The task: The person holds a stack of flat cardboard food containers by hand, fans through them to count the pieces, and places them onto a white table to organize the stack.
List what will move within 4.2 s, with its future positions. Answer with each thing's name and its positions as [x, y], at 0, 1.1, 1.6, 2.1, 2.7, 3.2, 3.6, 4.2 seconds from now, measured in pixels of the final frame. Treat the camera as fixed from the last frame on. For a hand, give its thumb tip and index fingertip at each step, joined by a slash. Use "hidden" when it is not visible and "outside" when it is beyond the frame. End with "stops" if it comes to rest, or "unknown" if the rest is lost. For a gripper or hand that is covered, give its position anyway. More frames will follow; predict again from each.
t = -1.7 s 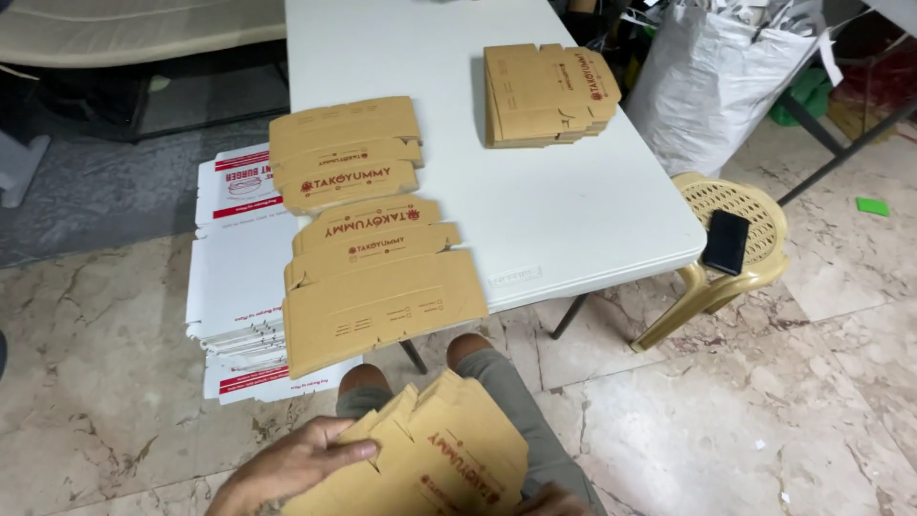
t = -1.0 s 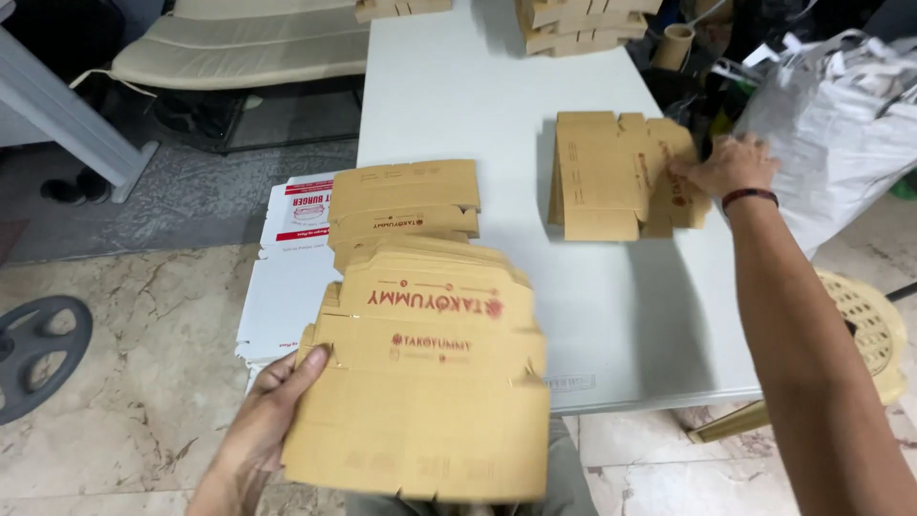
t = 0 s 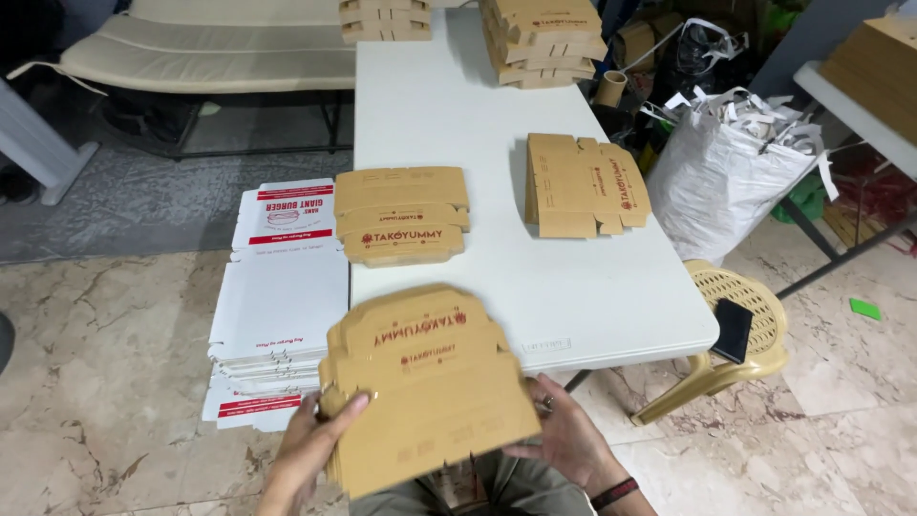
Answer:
stack of flat brown cardboard containers: [427, 390] [461, 304] [462, 287] [399, 185] [400, 198] [428, 211] [394, 221] [394, 221]
left hand: [368, 396]/[345, 392] [416, 342]/[358, 280] [401, 339]/[364, 307] [346, 208]/[335, 201] [364, 153]/[326, 130] [431, 142]/[413, 174] [490, 240]/[502, 228] [580, 232]/[555, 180]
right hand: [543, 377]/[517, 386] [520, 328]/[532, 294] [543, 303]/[544, 269] [467, 185]/[471, 186] [500, 220]/[501, 237] [436, 266]/[434, 271] [774, 308]/[764, 332] [730, 329]/[753, 339]

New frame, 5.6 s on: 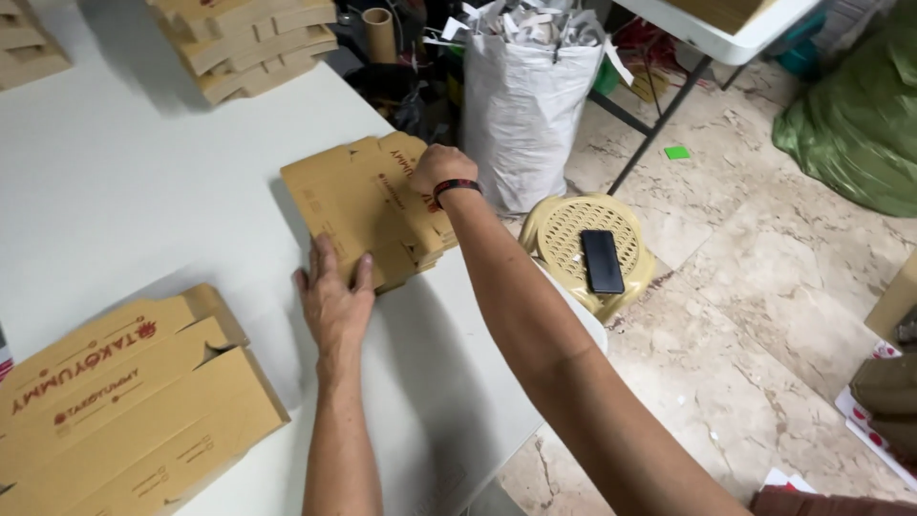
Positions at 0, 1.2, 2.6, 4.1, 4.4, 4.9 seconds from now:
stack of flat brown cardboard containers: [372, 209] [372, 209] [366, 210] [369, 494] [378, 475] outside
left hand: [368, 257]/[322, 236] [365, 255]/[317, 230] [361, 252]/[313, 236] outside/[220, 504] outside/[252, 493] outside
right hand: [413, 178]/[430, 171] [599, 244]/[618, 219] [401, 195]/[432, 159] [418, 482]/[356, 393] outside/[345, 397] outside

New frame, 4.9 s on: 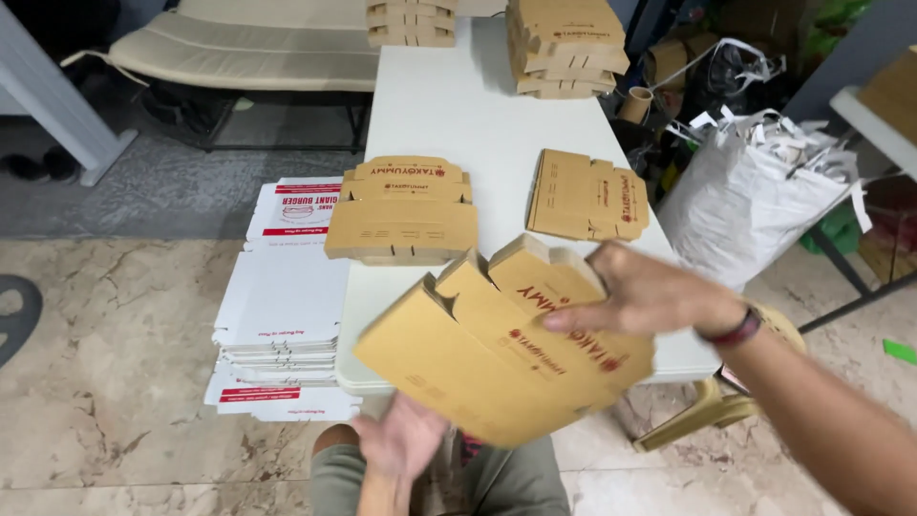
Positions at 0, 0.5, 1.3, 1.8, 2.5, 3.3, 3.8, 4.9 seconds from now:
stack of flat brown cardboard containers: [502, 341] [401, 484] outside outside outside outside outside outside
left hand: [378, 399]/[421, 342] [350, 463]/[359, 468] [280, 491]/[235, 462] [304, 468]/[325, 469] [268, 488]/outside [258, 500]/outside [257, 493]/outside [261, 485]/outside
right hand: [553, 325]/[615, 318] [457, 425]/[515, 338] [326, 515]/[366, 477] outside/[343, 496] outside outside/[399, 505] outside outside

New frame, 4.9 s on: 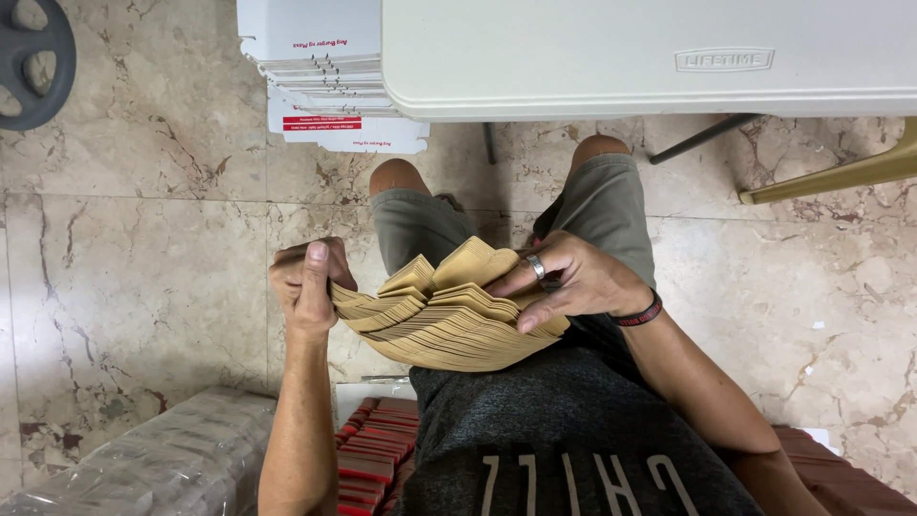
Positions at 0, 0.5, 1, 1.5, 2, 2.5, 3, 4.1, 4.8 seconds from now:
stack of flat brown cardboard containers: [447, 312] [445, 309] [448, 307] [449, 306] [447, 293] [446, 291] [431, 289] [421, 294] [420, 292]
left hand: [321, 243]/[348, 296] [326, 241]/[351, 293] [327, 241]/[352, 294] [331, 239]/[354, 291] [328, 220]/[349, 268] [319, 224]/[339, 271] [295, 224]/[316, 272] [273, 235]/[305, 282] [275, 233]/[305, 282]
right hand: [522, 331]/[495, 296] [509, 344]/[475, 298] [516, 327]/[489, 295] [512, 302]/[485, 269] [501, 309]/[477, 273] [488, 292]/[467, 264] [461, 259]/[438, 244] [443, 266]/[407, 226] [446, 301]/[412, 255]

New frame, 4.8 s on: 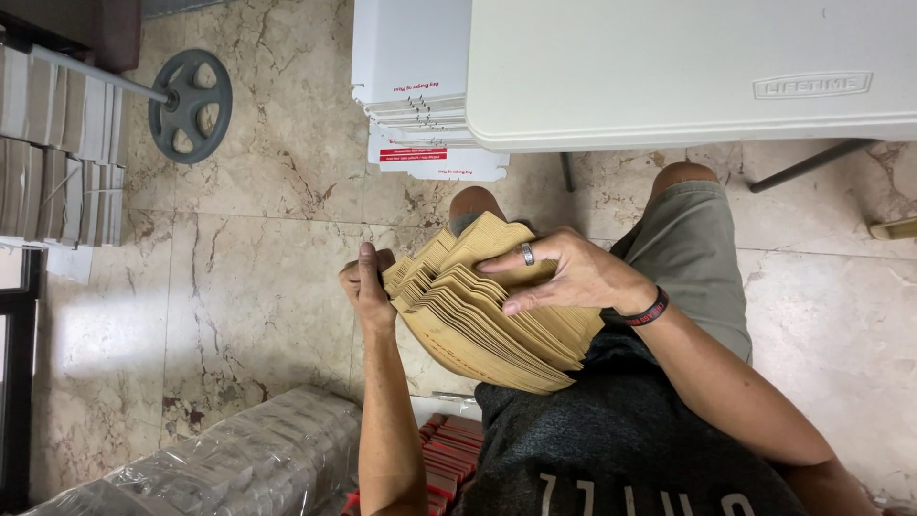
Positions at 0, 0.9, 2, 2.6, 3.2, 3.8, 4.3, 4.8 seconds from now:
stack of flat brown cardboard containers: [487, 307] [481, 308] [472, 321] [472, 308] stops
right hand: [509, 315]/[481, 270] [503, 344]/[479, 279] [506, 306]/[481, 265] [495, 333]/[471, 272] [498, 328]/[471, 271] [498, 283]/[468, 259] [492, 337]/[465, 270] [497, 302]/[465, 264]

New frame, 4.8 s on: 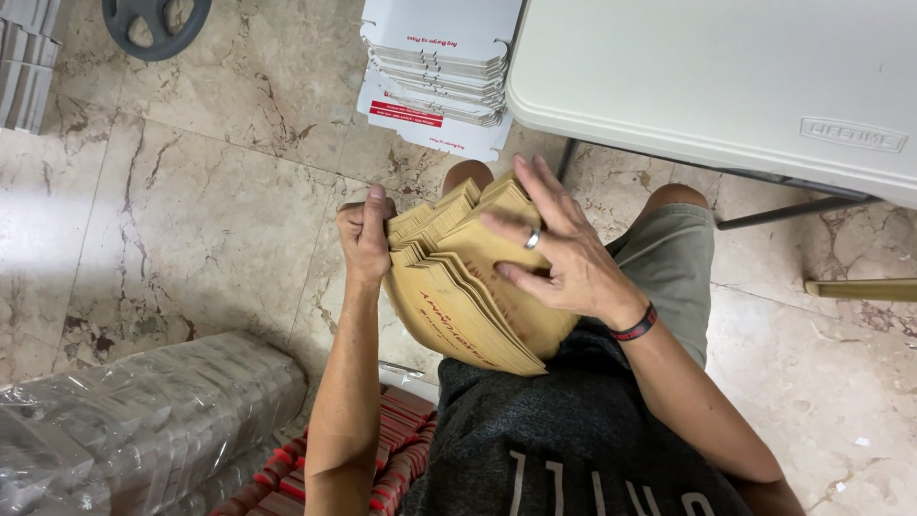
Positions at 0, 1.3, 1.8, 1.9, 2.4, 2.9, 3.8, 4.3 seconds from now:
left hand: [379, 190]/[385, 240] [384, 191]/[389, 240] [388, 190]/[393, 239] [388, 190]/[393, 239] [398, 187]/[398, 238] [398, 188]/[399, 239] [392, 195]/[398, 241] [394, 196]/[400, 242]
right hand: [499, 277]/[478, 231] [497, 317]/[481, 254] [492, 281]/[511, 278] [491, 280]/[515, 278] [509, 274]/[488, 254] [497, 314]/[486, 254] [504, 305]/[484, 259] [506, 308]/[487, 260]

